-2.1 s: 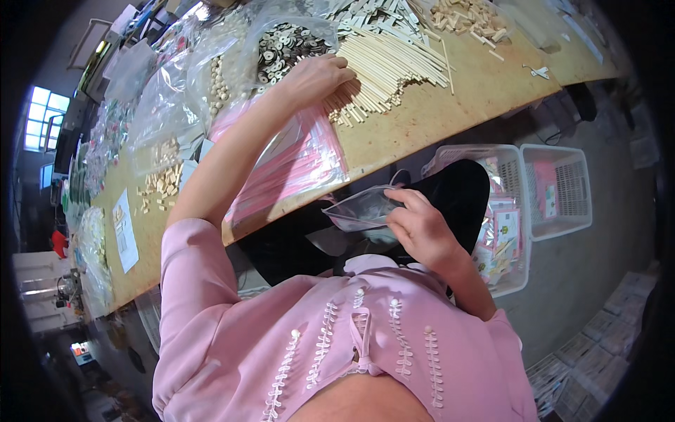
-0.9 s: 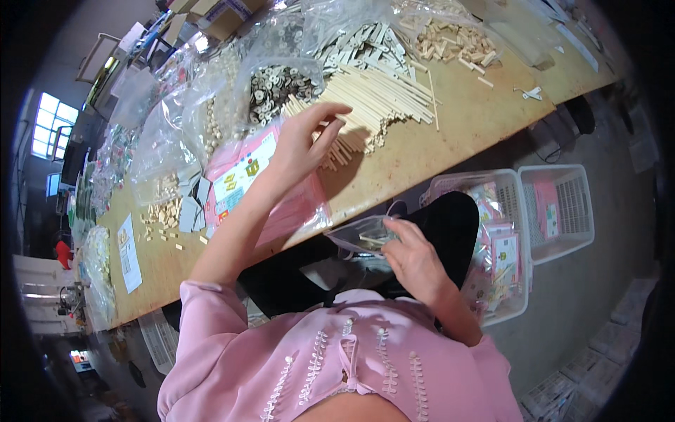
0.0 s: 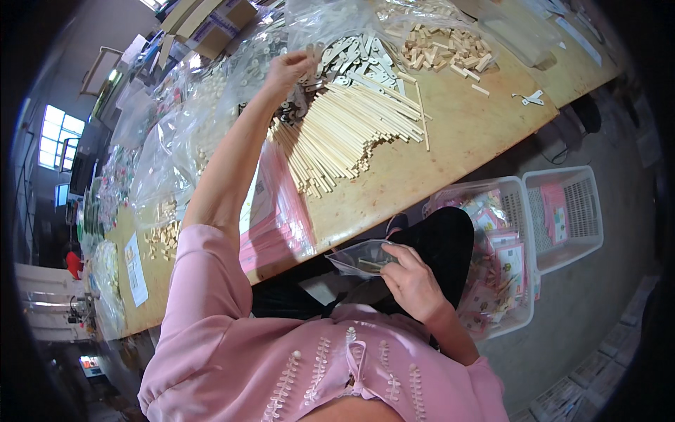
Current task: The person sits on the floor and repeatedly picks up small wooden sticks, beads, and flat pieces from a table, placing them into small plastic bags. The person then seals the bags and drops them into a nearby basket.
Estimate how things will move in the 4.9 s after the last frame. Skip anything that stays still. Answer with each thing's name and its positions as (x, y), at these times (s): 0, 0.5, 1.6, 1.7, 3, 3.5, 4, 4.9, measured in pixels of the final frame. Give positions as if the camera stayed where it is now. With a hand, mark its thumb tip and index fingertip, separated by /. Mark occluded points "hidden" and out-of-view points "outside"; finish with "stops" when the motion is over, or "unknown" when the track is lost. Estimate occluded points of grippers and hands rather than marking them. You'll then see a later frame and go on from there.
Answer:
pink printed zip bag: (361, 258) (365, 244) (350, 254) (358, 250) (369, 251) (370, 248) (376, 264) (364, 277)
flat wooden strips with holes: (313, 59) (354, 199) hidden hidden hidden hidden hidden hidden
few short wooden blocks: hidden hidden hidden hidden (445, 60) (416, 105) (399, 249) hidden
left hand: (314, 59)/(316, 59) (354, 208)/(359, 195) (326, 277)/(318, 269) (335, 271)/(326, 262) (349, 272)/(337, 263) (347, 270)/(344, 262) (358, 281)/(360, 273) (331, 294)/(330, 289)
right hand: (386, 275)/(387, 272) (394, 264)/(392, 259) (383, 271)/(377, 264) (395, 253)/(389, 244) (434, 64)/(439, 66) (407, 109)/(410, 117) (394, 252)/(401, 243) (398, 289)/(390, 281)

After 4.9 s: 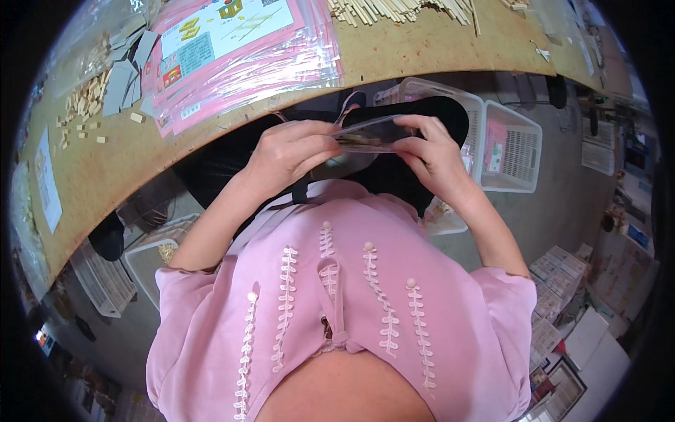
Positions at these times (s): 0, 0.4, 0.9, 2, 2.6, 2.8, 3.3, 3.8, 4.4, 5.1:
pink printed zip bag: (371, 135) (358, 147) (337, 143) (520, 171) hidden hidden hidden hidden hidden hidden
pink printed zip bag: (224, 30) (224, 30) (224, 30) (224, 30) (224, 30) (224, 30) (215, 32) (234, 59) (342, 126) (332, 142)
left hand: (330, 153)/(331, 145) (293, 140)/(295, 123) (271, 133)/(270, 117) (346, 52)/(330, 10) (277, 26)/(271, 20) (298, 34)/(270, 17) (289, 21)/(279, 29) (310, 118)/(294, 122) (326, 149)/(326, 155) (305, 141)/(300, 141)
right hand: (402, 156)/(396, 146) (423, 140)/(419, 122) (402, 138)/(398, 129) (551, 209)/(549, 204) (389, 104)/(376, 111) (344, 48)/(326, 68) (354, 48)/(331, 68) (318, 68)/(322, 84) (328, 137)/(335, 153) (357, 144)/(350, 136)

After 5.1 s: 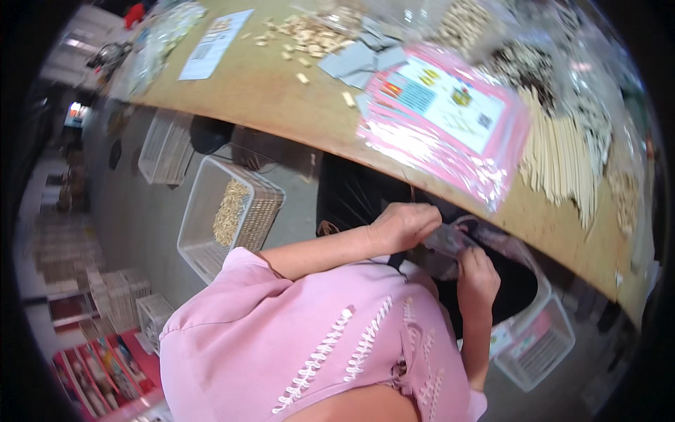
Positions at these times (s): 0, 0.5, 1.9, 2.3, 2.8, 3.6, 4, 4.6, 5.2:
pink printed zip bag: (445, 243) (423, 237) (397, 205) (404, 208) (415, 222) (418, 212) (434, 226) (457, 221) (477, 230)
handful of small wooden blocks: hidden (284, 55) (356, 145) (411, 210) (417, 226) (423, 211) (434, 233) hidden hidden
grey square card: hidden (335, 65) (335, 65) (335, 65) (353, 58) hidden hidden hidden hidden
left hand: (432, 226)/(430, 224) (293, 57)/(284, 45) (350, 162)/(357, 136) (397, 182)/(405, 164) (345, 74)/(338, 53) (427, 186)/(441, 180) (447, 39)/(447, 35) (503, 94)/(511, 88) (518, 162)/(520, 159)
right hand: (458, 258)/(459, 249) (446, 256)/(446, 251) (425, 233)/(425, 227) (420, 236)/(418, 232) (430, 251)/(429, 245) (432, 243)/(432, 240) (444, 257)/(448, 254) (463, 256)/(466, 251) (477, 265)/(480, 261)

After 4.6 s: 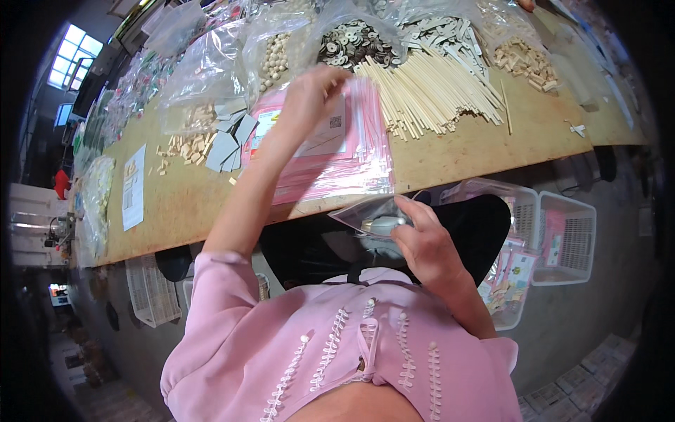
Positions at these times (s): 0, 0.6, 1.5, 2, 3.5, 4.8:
pink printed zip bag: (369, 217) (392, 212) (402, 216) (410, 200) (442, 192) (451, 198)
few long wooden sticks: hidden hidden (402, 94) (402, 187) hidden hidden
left hand: (343, 88)/(346, 77) (386, 132)/(387, 127) (399, 86)/(408, 79) (406, 193)/(409, 168) (411, 208)/(411, 204) (412, 212)/(421, 199)
right hand: (398, 239)/(398, 233) (418, 237)/(417, 232) (427, 243)/(426, 235) (431, 223)/(430, 219) (456, 34)/(460, 35) (493, 168)/(493, 158)

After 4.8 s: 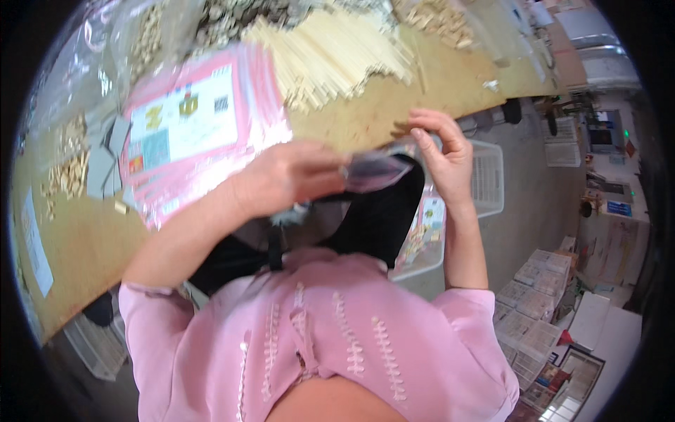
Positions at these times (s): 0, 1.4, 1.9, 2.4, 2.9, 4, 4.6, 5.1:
pink printed zip bag: (371, 172) (358, 180) (357, 182) (363, 182) (365, 178) (345, 209) (320, 223) (389, 238)
few short wooden blocks: hidden (463, 82) (444, 72) (466, 92) (411, 152) hidden hidden hidden
left hand: (328, 193)/(337, 178) (319, 197)/(327, 190) (315, 196)/(322, 190) (318, 198)/(326, 190) (325, 191)/(330, 184) (315, 224)/(317, 217) (293, 224)/(298, 201) (348, 234)/(349, 233)
right hand: (412, 133)/(412, 123) (472, 73)/(462, 69) (444, 79)/(444, 70) (474, 90)/(464, 83) (424, 151)/(406, 141) (372, 221)/(370, 213) (367, 212)/(362, 210) (440, 214)/(440, 210)

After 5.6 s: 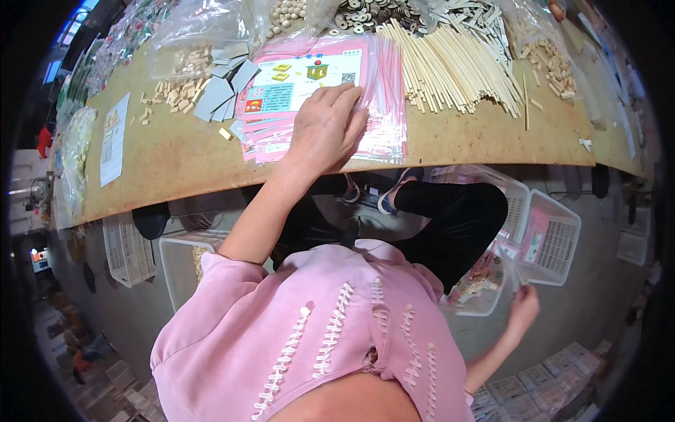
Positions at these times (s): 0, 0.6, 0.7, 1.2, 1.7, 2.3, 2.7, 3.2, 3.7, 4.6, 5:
pink printed zip bag: (304, 83) (321, 122) (323, 139) (376, 194) (372, 203) (359, 216) (357, 214) (356, 210) (334, 204) (352, 212) (347, 213)
handful of small wooden blocks: hidden hidden hidden hidden hidden (173, 92) (138, 124) (147, 123) (270, 176) (353, 221) (347, 221)
left hand: (365, 113)/(357, 91) (340, 177)/(337, 177) (338, 199)/(336, 198) (359, 201)/(362, 203) (352, 202)/(349, 199) (183, 87)/(170, 97) (132, 121)/(139, 117) (157, 123)/(150, 121) (282, 187)/(279, 169) (217, 111)/(211, 101) (206, 116)/(209, 105)
right hand: (522, 290)/(524, 287) (379, 156)/(367, 163) (373, 179)/(364, 186) (377, 208)/(375, 217) (405, 217)/(400, 211) (383, 222)/(379, 218) (386, 220)/(383, 216) (384, 217)/(380, 213) (365, 210)/(361, 206) (380, 226)/(378, 221) (376, 227)/(373, 223)

